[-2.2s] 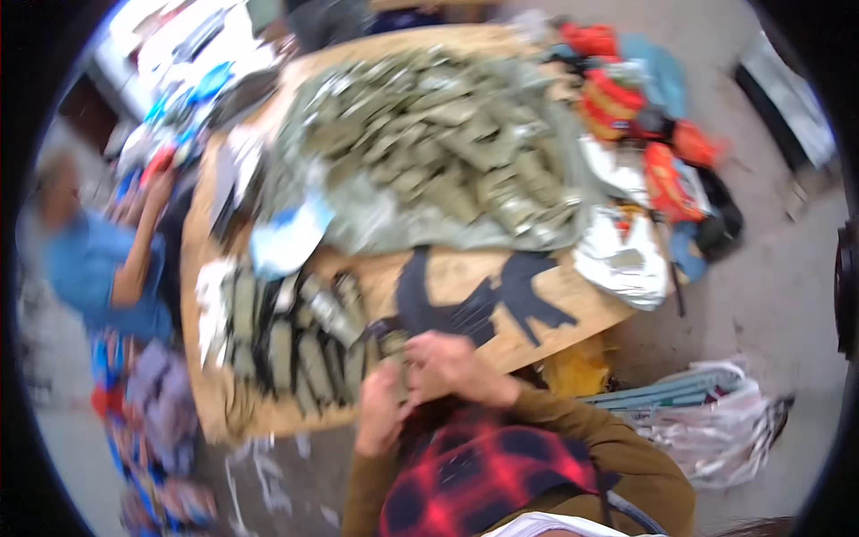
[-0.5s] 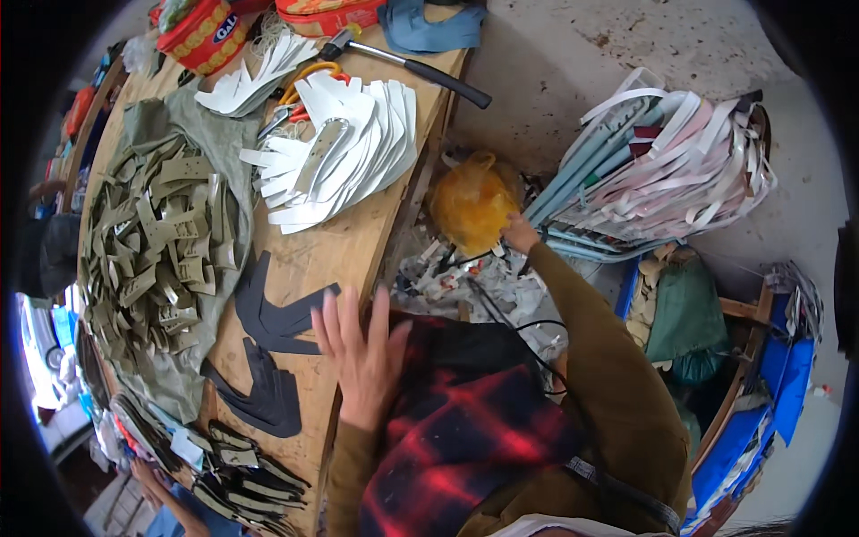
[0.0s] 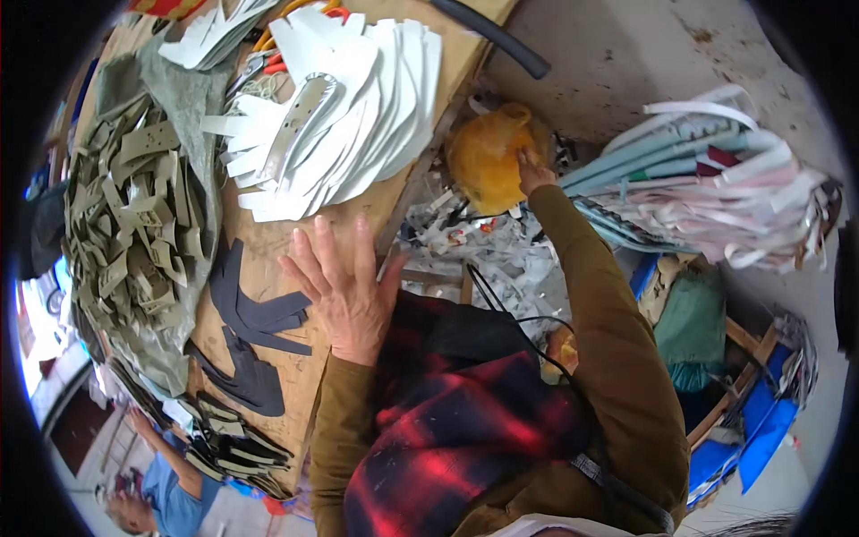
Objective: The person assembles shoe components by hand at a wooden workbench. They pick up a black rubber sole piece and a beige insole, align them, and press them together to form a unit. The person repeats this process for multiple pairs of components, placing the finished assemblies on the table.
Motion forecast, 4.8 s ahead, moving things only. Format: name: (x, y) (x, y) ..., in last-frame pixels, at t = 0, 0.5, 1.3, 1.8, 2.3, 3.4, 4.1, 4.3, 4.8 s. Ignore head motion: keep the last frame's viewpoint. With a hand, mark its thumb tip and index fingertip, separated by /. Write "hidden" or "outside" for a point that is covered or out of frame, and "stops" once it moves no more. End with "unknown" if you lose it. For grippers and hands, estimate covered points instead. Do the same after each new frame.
yellow plastic bag: (494, 158) (494, 155) (492, 250) (469, 233) (479, 218) (231, 461) (299, 531) outside outside
left hand: (401, 257)/(358, 215) (408, 264)/(371, 221) (432, 260)/(435, 277) (417, 300)/(413, 316) (480, 249)/(484, 248) (238, 485)/(227, 467) (333, 456)/(341, 446) (342, 508)/(357, 510) outside/(315, 502)
right hand: (526, 176)/(518, 150) (522, 193)/(521, 189) (515, 270)/(502, 268) (458, 241)/(462, 237) (548, 192)/(537, 184) (362, 449)/(352, 431) (381, 450)/(351, 453) (358, 459)/(351, 449) (341, 485)/(332, 475)

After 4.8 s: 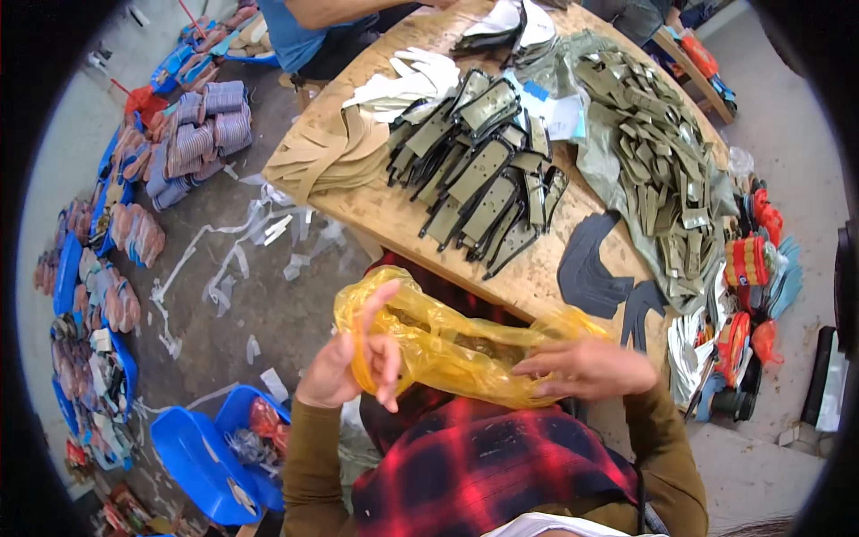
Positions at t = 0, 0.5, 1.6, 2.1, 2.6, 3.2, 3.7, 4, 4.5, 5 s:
yellow plastic bag: (463, 342) (472, 321) (415, 306) (451, 300) (446, 305) (444, 312) (454, 303) (463, 299) stops
small stack of black-edged olive shoe pieces: (537, 134) (508, 111) (452, 321) (479, 317) (475, 321) (478, 321) (483, 315) (490, 313) (483, 314) (491, 314)
small stack of black-edged olive shoe pieces: hidden hidden hidden hidden (480, 91) (463, 243) (429, 313) (437, 308) (423, 326) (431, 318)
small stack of black-edged olive shoe pieces: hidden hidden hidden hidden hidden hidden (522, 127) (545, 124) (430, 308) hidden
small stack of black-edged olive shoe pieces: hidden hidden hidden hidden hidden (498, 107) (498, 107) (498, 107) (498, 107) (519, 90)
left hand: (337, 332)/(395, 290) (352, 310)/(398, 284) (318, 335)/(364, 286) (351, 283)/(388, 260) (337, 270)/(378, 258) (323, 252)/(371, 239) (329, 264)/(378, 247) (336, 255)/(385, 237) (312, 248)/(371, 232) (334, 245)/(386, 232)
right hand: (548, 387)/(527, 363) (521, 116)/(513, 93) (450, 390)/(429, 376) (517, 89)/(479, 63) (508, 111)/(474, 93) (456, 277)/(439, 229) (529, 137)/(521, 108) (551, 124)/(542, 95) (492, 146)/(481, 110) (522, 109)/(521, 92)

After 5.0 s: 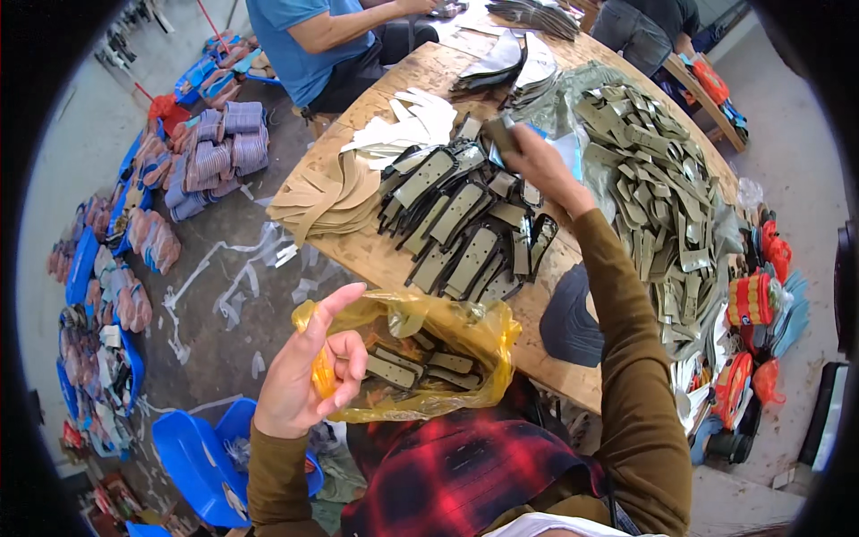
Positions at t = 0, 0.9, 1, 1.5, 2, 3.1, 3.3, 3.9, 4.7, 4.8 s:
yellow plastic bag: (419, 356) (410, 366) (413, 364) (411, 369) (415, 374) (428, 365) (428, 362) (428, 370) (439, 363) (429, 363)
small stack of black-edged olive shoe pieces: (452, 368) (463, 386) (450, 376) (445, 378) (448, 379) (456, 375) (458, 376) hidden hidden hidden
small stack of black-edged olive shoe pieces: (502, 138) (434, 350) (403, 394) (398, 399) (404, 397) hidden hidden hidden hidden hidden
small stack of black-edged olive shoe pieces: hidden hidden hidden hidden hidden (494, 259) (491, 263) (409, 373) hidden hidden
small stack of black-edged olive shoe pieces: hidden hidden hidden hidden hidden hidden hidden (545, 244) (530, 262) (541, 268)
left hand: (305, 307)/(357, 290) (293, 298)/(345, 281) (291, 298)/(346, 285) (298, 306)/(351, 291) (299, 306)/(356, 290) (320, 324)/(374, 310) (327, 320)/(379, 309) (297, 307)/(369, 297) (310, 316)/(377, 301) (309, 313)/(378, 300)
right hand: (508, 155)/(508, 137) (453, 322)/(441, 297) (474, 254)/(469, 222) (480, 205)/(475, 172) (499, 265)/(472, 242) (499, 282)/(505, 240) (499, 267)/(505, 246) (453, 336)/(446, 291) (540, 271)/(531, 238) (535, 281)/(529, 244)

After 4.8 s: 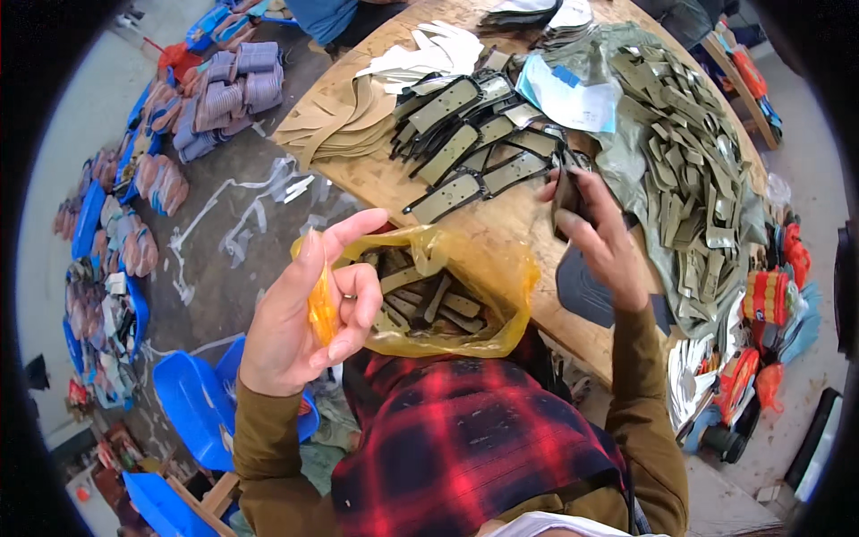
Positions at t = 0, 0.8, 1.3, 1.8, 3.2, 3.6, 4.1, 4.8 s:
small stack of black-edged olive shoe pieces: hidden (520, 171) (520, 171) (503, 173) (484, 249) hidden hidden hidden
left hand: (297, 224)/(380, 217) (290, 227)/(368, 218) (300, 218)/(374, 215) (312, 209)/(387, 211) (307, 197)/(383, 195) (304, 204)/(377, 200) (312, 209)/(382, 205) (300, 205)/(372, 203)
right hand: (560, 218)/(556, 178) (562, 184)/(573, 151) (602, 173)/(619, 155) (522, 146)/(530, 104) (496, 271)/(491, 200) (518, 187)/(506, 158) (529, 202)/(522, 167) (499, 177)/(490, 160)

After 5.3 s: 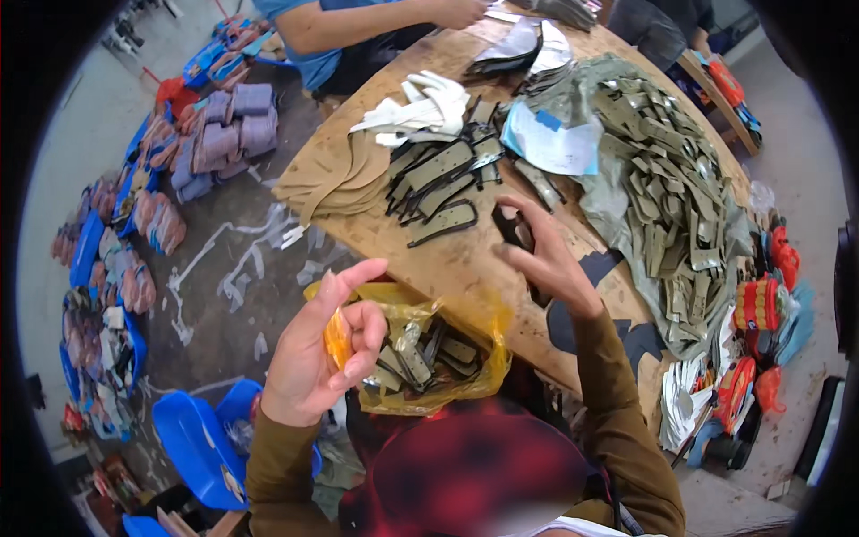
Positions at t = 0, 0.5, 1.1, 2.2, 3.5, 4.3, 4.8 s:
yellow plastic bag: (429, 349) (421, 345) (424, 350) (412, 344) (408, 349) (428, 350) (432, 348)
left hand: (318, 267)/(382, 267) (311, 264)/(379, 263) (315, 270)/(379, 271) (303, 267)/(369, 264) (294, 261)/(358, 255) (298, 264)/(363, 258) (299, 257)/(362, 253)
right hand: (502, 256)/(503, 201) (455, 174)/(435, 127) (489, 188)/(493, 169) (462, 182)/(466, 159) (468, 194)/(477, 168) (466, 242)/(450, 217) (489, 231)/(492, 195)

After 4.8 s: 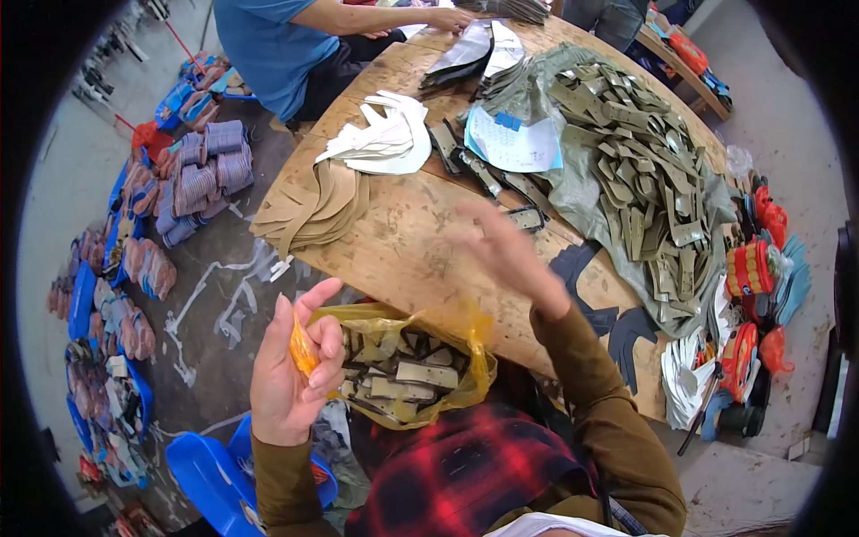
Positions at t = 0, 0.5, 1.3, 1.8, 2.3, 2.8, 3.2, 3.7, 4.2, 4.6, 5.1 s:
yellow plastic bag: (409, 365) (412, 363) (403, 362) (398, 354) (405, 360) (397, 378) (489, 444) (520, 444) (519, 414) (525, 396) (506, 388)
small stack of black-edged olive shoe pieces: (523, 219) (494, 224) hidden hidden hidden hidden hidden hidden hidden hidden hidden
olive shoe piece with black trim: hidden hidden hidden (439, 148) (473, 198) (478, 210) stops
left hand: (274, 294)/(332, 283) (277, 293)/(337, 280) (277, 285)/(340, 274) (281, 283)/(338, 272) (286, 288)/(350, 278) (271, 332)/(351, 327) outside/(507, 432) (421, 442)/(416, 379) (496, 452)/(513, 427) (518, 454)/(528, 418) (508, 381)/(509, 359)
right hand: (456, 243)/(455, 207) (503, 251)/(508, 196) (460, 191)/(475, 160) (451, 158)/(450, 130) (483, 206)/(490, 174) (437, 403)/(428, 357) (554, 415)/(555, 402) (560, 471)/(574, 460) (547, 441)/(556, 397) (596, 349)/(592, 333) (550, 332)/(559, 327)

